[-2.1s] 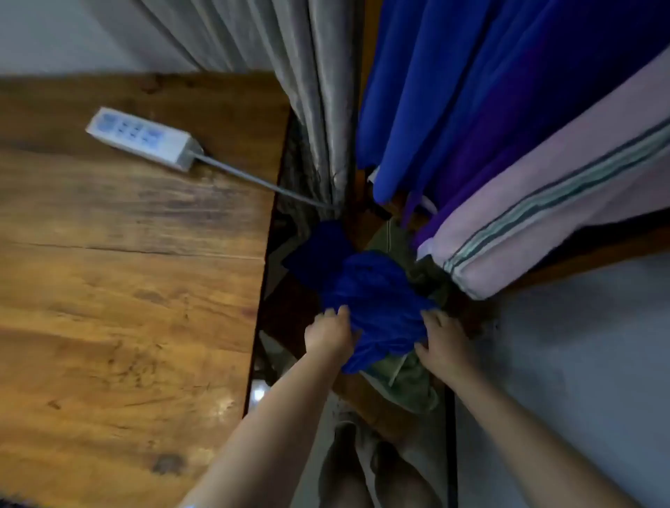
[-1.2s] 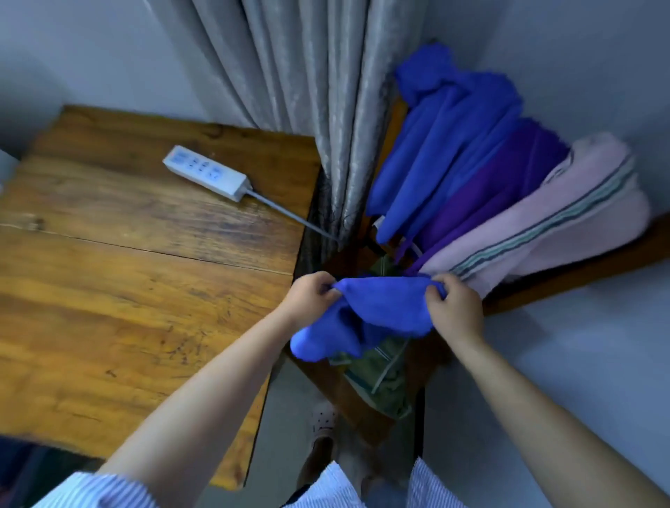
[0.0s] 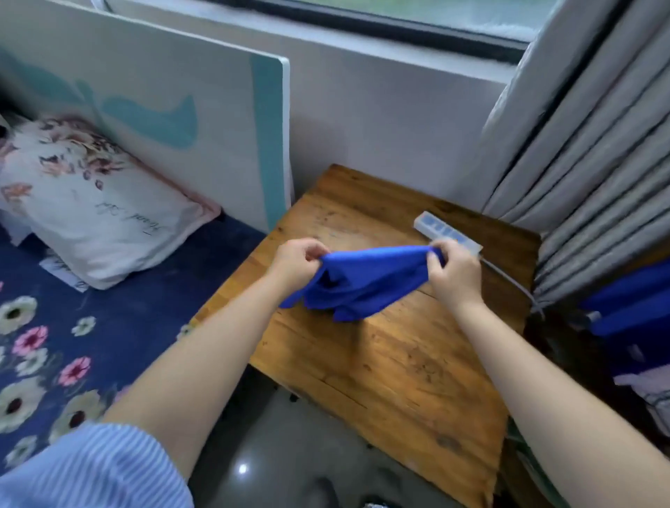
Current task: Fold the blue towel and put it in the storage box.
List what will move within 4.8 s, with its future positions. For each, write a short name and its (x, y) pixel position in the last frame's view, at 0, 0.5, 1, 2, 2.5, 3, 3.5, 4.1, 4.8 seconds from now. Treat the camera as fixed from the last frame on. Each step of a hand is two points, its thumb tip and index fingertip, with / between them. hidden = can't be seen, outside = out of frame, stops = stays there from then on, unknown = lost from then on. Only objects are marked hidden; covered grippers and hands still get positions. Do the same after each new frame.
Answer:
blue microfiber towel: (361, 280) (346, 332) (349, 331) (407, 154) (355, 306) (344, 334) (344, 334) (347, 343) (341, 335)
left hand: (311, 262)/(324, 255) (287, 336)/(276, 331) (282, 313)/(285, 315) (318, 87)/(326, 91) (264, 283)/(255, 286) (277, 287)/(271, 287) (326, 276)/(323, 274) (331, 267)/(329, 267) (321, 232)/(321, 234)
right hand: (434, 254)/(429, 247) (402, 348)/(417, 347) (402, 345)/(398, 360) (508, 122)/(512, 134) (418, 371)/(422, 371) (398, 355)/(397, 362) (436, 314)/(430, 316) (434, 310)/(434, 311) (411, 296)/(411, 297)

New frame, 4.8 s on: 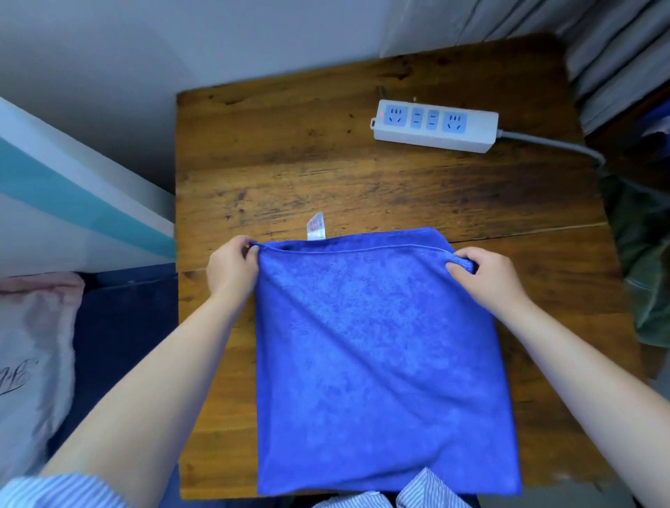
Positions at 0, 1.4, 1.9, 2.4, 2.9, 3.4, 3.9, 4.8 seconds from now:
blue microfiber towel: (379, 361) (378, 356) (377, 349) (365, 313) (295, 202) (326, 336) (327, 331) (336, 333)
left hand: (250, 243)/(252, 241) (250, 259)/(250, 258) (254, 245)/(250, 247) (215, 189)/(223, 189) (1, 181)/outside (205, 447)/(201, 456) (217, 428)/(212, 435) (252, 499)/(234, 490)
right hand: (448, 264)/(445, 262) (472, 244)/(469, 245) (463, 237)/(463, 239) (493, 176)/(475, 174) (642, 121)/(580, 145) (462, 420)/(462, 439) (454, 415)/(459, 422) (452, 455)/(466, 451)

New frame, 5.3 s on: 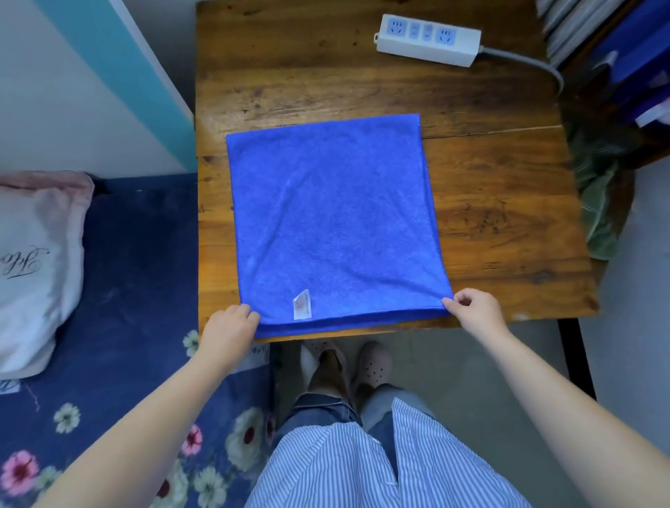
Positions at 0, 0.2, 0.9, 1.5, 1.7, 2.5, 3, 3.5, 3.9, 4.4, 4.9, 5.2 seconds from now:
blue microfiber towel: (335, 223) (337, 226) (340, 235) (343, 237) (343, 238) (343, 242) (342, 243) (340, 238) (355, 266) (356, 244) stops
left hand: (221, 370)/(241, 348) (220, 353)/(232, 352) (243, 379)/(255, 356) (253, 351)/(253, 348) (243, 391)/(262, 366) (244, 379)/(257, 365) (264, 394)/(260, 368) (275, 376)/(279, 357) (258, 287)/(252, 293) (262, 193)/(264, 197) (275, 198)/(265, 182) (336, 255)/(329, 229)
right hand: (445, 302)/(456, 312) (450, 303)/(464, 314) (449, 314)/(462, 324) (455, 317)/(466, 324) (455, 318)/(469, 328) (449, 320)/(452, 328) (451, 321)/(453, 326) (452, 302)/(458, 307) (449, 267)/(457, 259) (448, 190)/(450, 192) (429, 197)/(448, 185) (367, 255)/(370, 232)

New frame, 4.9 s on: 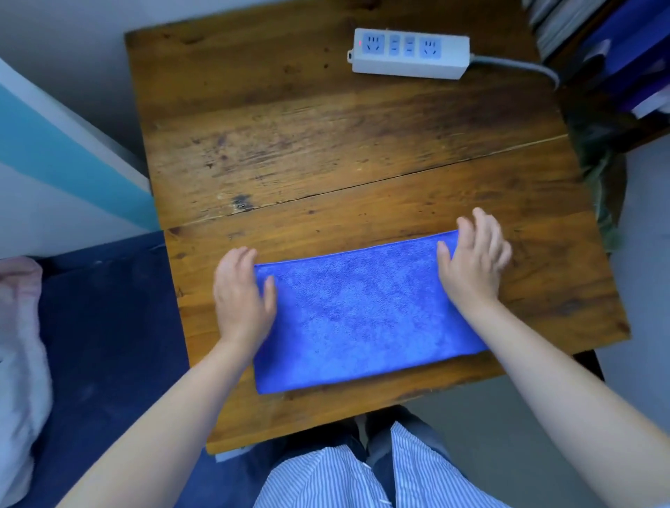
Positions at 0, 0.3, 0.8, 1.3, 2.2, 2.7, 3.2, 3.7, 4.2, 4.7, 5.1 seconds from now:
blue microfiber towel: (361, 312) (362, 306) (364, 306) (363, 308) (303, 333) (306, 332) (311, 328) (300, 331) (301, 327) (298, 330) (302, 323)
left hand: (266, 273)/(250, 253) (345, 321)/(332, 288) (331, 313)/(302, 298) (385, 293)/(353, 252) (218, 372)/(196, 355) (287, 346)/(271, 341) (280, 326)/(276, 309) (247, 336)/(226, 319) (296, 367)/(275, 345) (301, 381)/(280, 342) (286, 407)/(282, 366)
right hand: (443, 244)/(460, 225) (380, 316)/(379, 286) (461, 307)/(469, 288) (456, 306)/(473, 296) (297, 356)/(288, 337) (346, 380)/(336, 316) (354, 377)/(347, 315) (317, 385)/(319, 322) (320, 342)/(329, 309) (329, 347)/(329, 311) (346, 360)/(346, 363)

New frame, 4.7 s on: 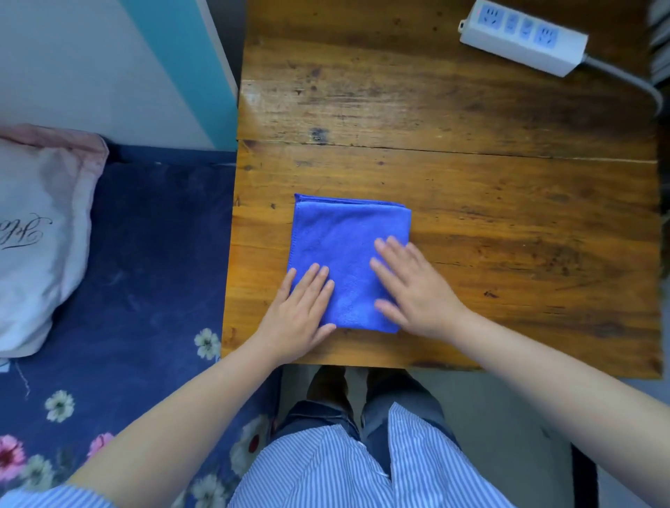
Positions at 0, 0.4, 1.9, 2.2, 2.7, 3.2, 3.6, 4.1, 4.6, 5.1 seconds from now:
blue microfiber towel: (348, 262) (350, 259) outside outside outside outside outside outside outside outside
left hand: (330, 317)/(318, 277) (305, 341)/(312, 301) outside outside outside outside outside outside outside outside
right hand: (371, 289)/(376, 258) (380, 308)/(375, 316) outside outside outside outside outside outside outside outside

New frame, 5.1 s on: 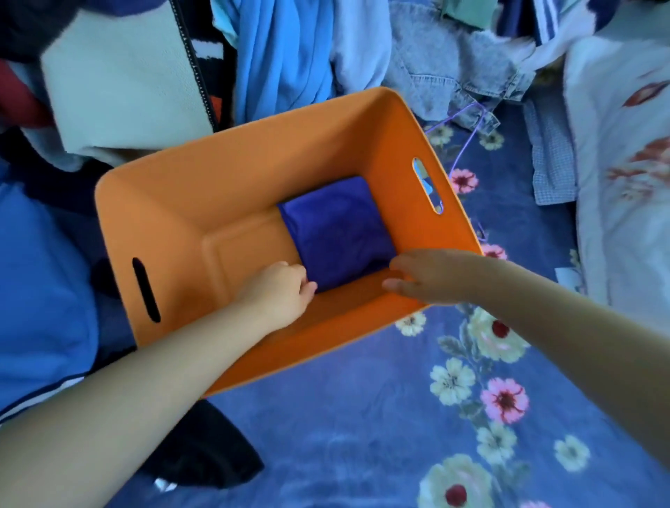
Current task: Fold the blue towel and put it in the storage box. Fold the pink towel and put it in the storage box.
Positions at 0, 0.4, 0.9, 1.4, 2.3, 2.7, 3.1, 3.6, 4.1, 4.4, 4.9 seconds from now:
orange plastic storage box: (288, 236) (311, 243) (314, 263) (342, 472) hidden hidden hidden hidden hidden hidden hidden
left hand: (319, 277)/(303, 278) (237, 354)/(279, 321) (223, 364)/(268, 308) outside/(470, 501) unknown
right hand: (380, 285)/(393, 275) (409, 318)/(415, 307) (409, 324)/(414, 295) outside/(640, 500) unknown

